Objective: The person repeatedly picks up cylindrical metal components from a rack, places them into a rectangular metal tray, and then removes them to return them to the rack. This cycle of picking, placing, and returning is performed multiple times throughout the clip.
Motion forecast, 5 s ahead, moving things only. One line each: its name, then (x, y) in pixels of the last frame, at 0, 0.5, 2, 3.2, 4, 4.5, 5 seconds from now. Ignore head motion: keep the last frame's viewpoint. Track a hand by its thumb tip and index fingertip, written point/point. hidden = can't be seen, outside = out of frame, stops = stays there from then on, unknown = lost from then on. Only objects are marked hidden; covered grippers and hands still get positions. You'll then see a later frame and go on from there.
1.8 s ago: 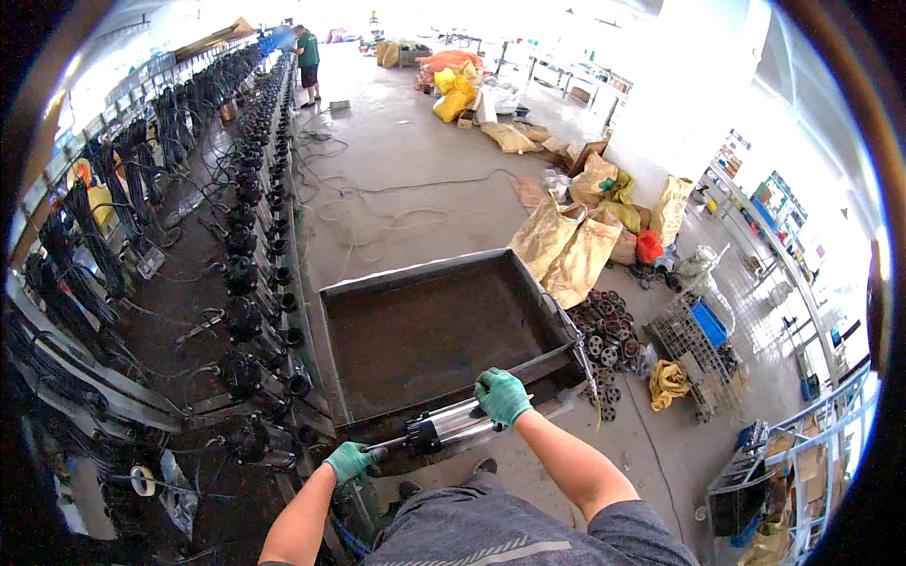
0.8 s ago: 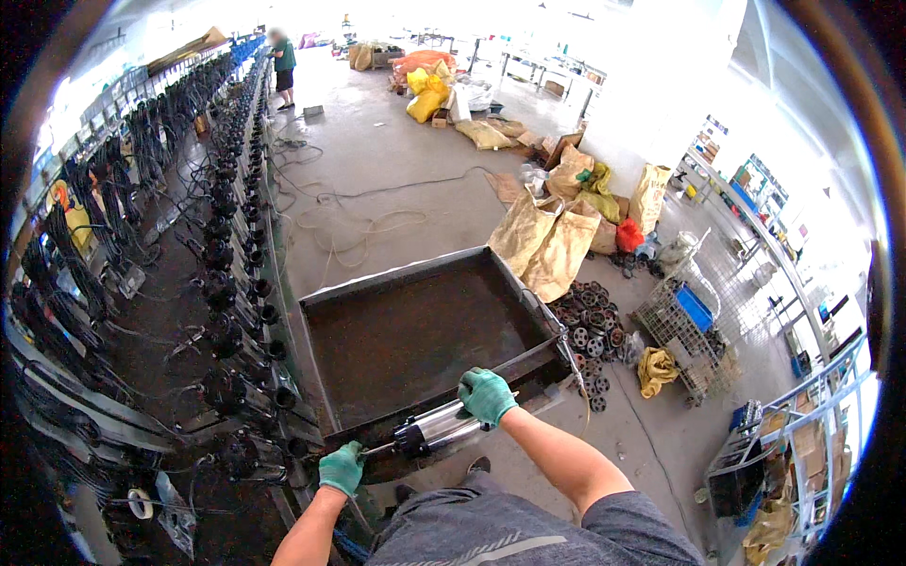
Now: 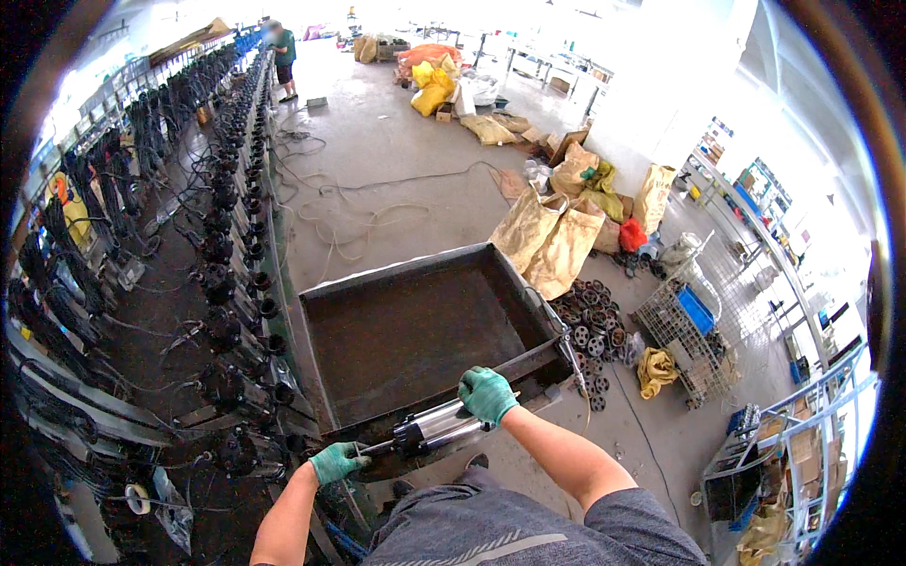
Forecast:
steel pump motor with black end caps and cable: (440, 423) (440, 423) (458, 415) (450, 424) (442, 424) (442, 423) (432, 424)
metal air gun with yellow hose: (572, 361) (572, 361) (457, 449) (349, 486) (354, 469) (554, 374) (570, 357)
left hand: (370, 462)/(370, 456) (367, 466)/(356, 455) (418, 418)/(422, 413) (338, 448)/(350, 460) (306, 437)/(316, 444) (481, 385)/(480, 379) (367, 482)/(361, 477)
right hand: (462, 386)/(466, 386) (461, 386)/(466, 386) (452, 467)/(439, 451) (466, 385)/(465, 383) (466, 400)/(461, 387) (562, 400)/(561, 388) (573, 378)/(576, 370)

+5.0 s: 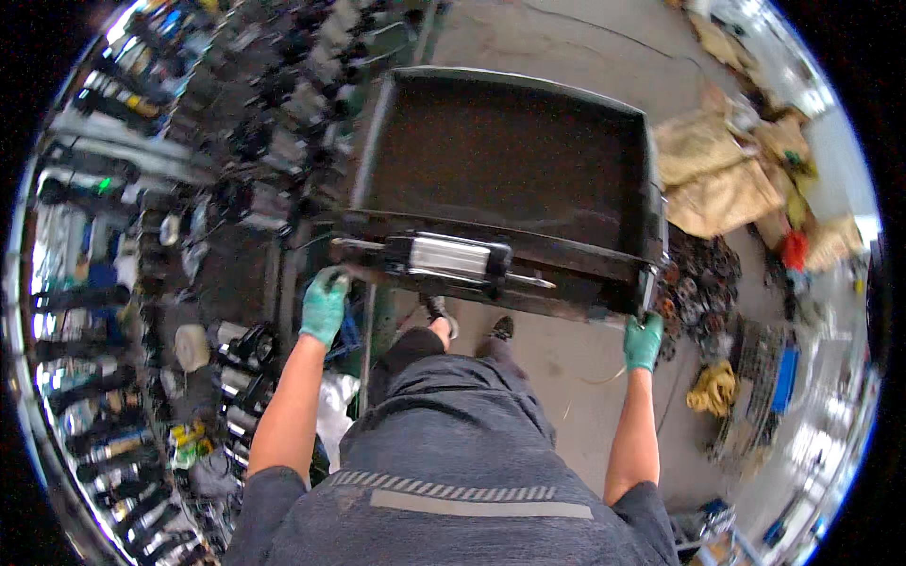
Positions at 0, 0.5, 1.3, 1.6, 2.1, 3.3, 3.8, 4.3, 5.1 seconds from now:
steel pump motor with black end caps and cable: (449, 258) (456, 264) (526, 191) (511, 188) (491, 183) (485, 189) stops
left hand: (345, 280)/(346, 273) (338, 251)/(339, 238) (388, 207)/(384, 207) (387, 195)/(385, 197) (382, 199)/(383, 197) (372, 198)/(371, 197) stops
right hand: (634, 319)/(644, 313) (491, 265)/(497, 250) (566, 181)/(571, 171) (547, 182)/(554, 164) (527, 184)/(534, 163) (606, 223)/(613, 233) stops

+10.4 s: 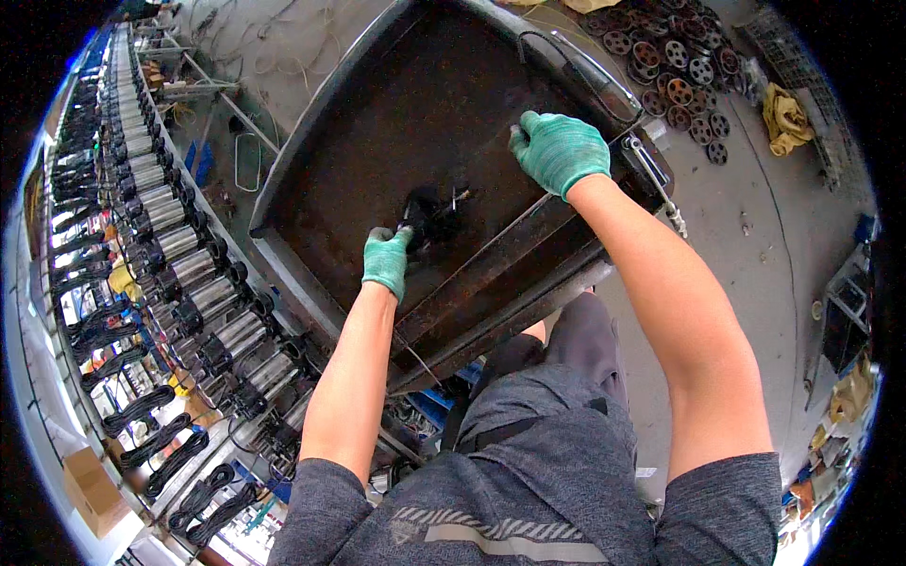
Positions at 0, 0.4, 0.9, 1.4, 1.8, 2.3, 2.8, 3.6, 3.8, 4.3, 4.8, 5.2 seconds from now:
steel pump motor with black end caps and cable: (429, 219) (430, 234) (429, 238) (400, 247) (370, 325) (424, 358) (461, 331) (453, 333) stops
metal T-handle test fitting with dark shaft: (375, 259) (375, 259) (375, 259) (375, 259) (375, 259) (375, 259) (375, 259) (423, 325) (428, 313) (423, 329) stops
metal T-handle test fitting with brass tip: (457, 198) (457, 198) (457, 198) (457, 198) (457, 198) (509, 287) (530, 279) (532, 319) stops
left hand: (411, 224)/(401, 230) (413, 246)/(402, 253) (413, 252)/(400, 261) (361, 283)/(350, 292) (343, 363)/(326, 378) (476, 348)/(447, 354) (449, 361)/(428, 351) (398, 363)/(401, 351) (390, 342)/(404, 339) (397, 362)/(391, 354) (397, 348)/(397, 347) (410, 358)/(401, 346)
right hand: (520, 130)/(534, 133) (521, 130)/(535, 132) (521, 128)/(535, 131) (516, 131)/(534, 128) (461, 320)/(411, 279) (536, 293)/(510, 280) (552, 286)/(528, 264) (460, 312)/(464, 301) (460, 308)/(465, 295) (456, 306)/(461, 292) stops

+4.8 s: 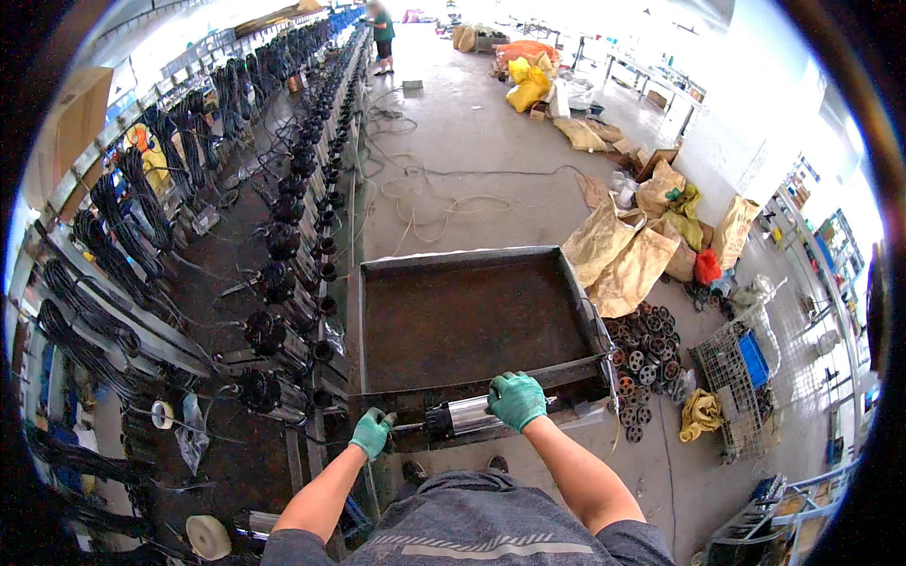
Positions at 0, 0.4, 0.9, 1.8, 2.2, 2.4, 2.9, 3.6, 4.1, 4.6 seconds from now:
metal T-handle test fitting with dark shaft: (405, 427) (401, 430) (400, 429) (405, 426) (405, 428) (406, 427) (374, 411) (367, 406) stops
metal T-handle test fitting with brass tip: (552, 399) (552, 399) (552, 399) (552, 399) (552, 399) (552, 399) (552, 399) (552, 399) (527, 404) (526, 407)
left hand: (395, 417)/(387, 420) (389, 435)/(386, 423) (387, 420)/(389, 425) (396, 442)/(390, 421) (390, 413)/(394, 428) (394, 436)/(393, 426) (360, 411)/(360, 410) (423, 442)/(409, 407) (445, 443)/(437, 406) (444, 441)/(436, 403)
right hand: (493, 391)/(498, 389) (491, 391)/(497, 390) (490, 392)/(496, 390) (496, 392)/(502, 392) (496, 390)/(501, 388) (496, 390)/(501, 388) (496, 390)/(500, 386) (492, 385)/(496, 381) (532, 401)/(533, 408) (536, 412)/(541, 408)

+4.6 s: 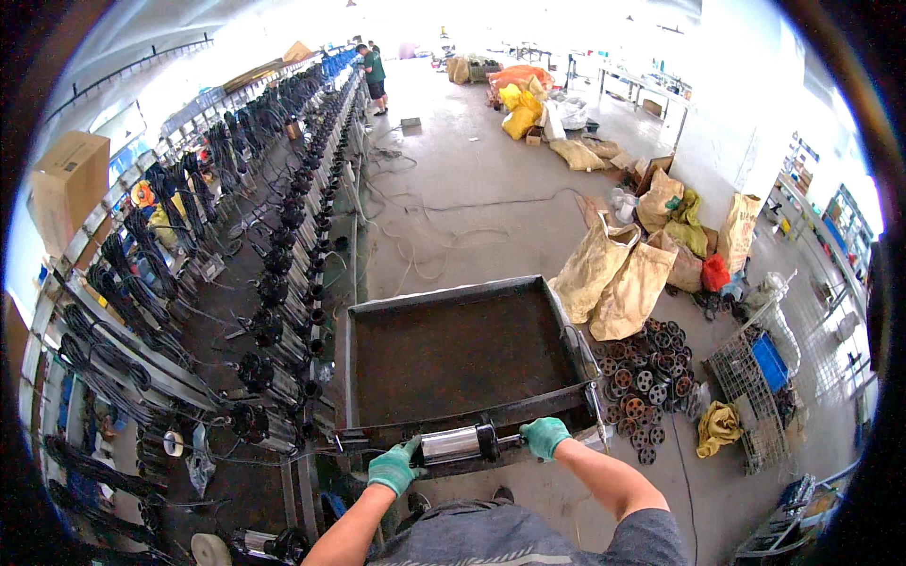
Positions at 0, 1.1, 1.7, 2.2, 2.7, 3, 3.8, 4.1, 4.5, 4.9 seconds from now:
steel pump motor with black end caps and cable: (450, 444) (453, 445) (449, 444) (450, 442) (445, 443) (480, 439) (522, 419) (515, 419) (455, 444) (495, 432)
metal T-handle test fitting with brass tip: (510, 439) (513, 438) (508, 437) (510, 436) (526, 427) hidden hidden hidden hidden hidden
left hand: (425, 473)/(418, 436) (427, 470)/(420, 435) (423, 473)/(416, 438) (424, 465)/(406, 432) (370, 445)/(369, 453) (346, 445)/(355, 460) (444, 434)/(444, 443) (437, 434)/(436, 446) (327, 433)/(333, 450) (355, 433)/(371, 444)
right hand: (523, 443)/(529, 439) (526, 441)/(521, 432) (513, 433)/(502, 426) (521, 441)/(515, 432) (542, 426)/(538, 419) (599, 411)/(602, 407) (563, 414)/(566, 409) (546, 411)/(551, 406) (496, 430)/(508, 416) (537, 424)/(540, 419)

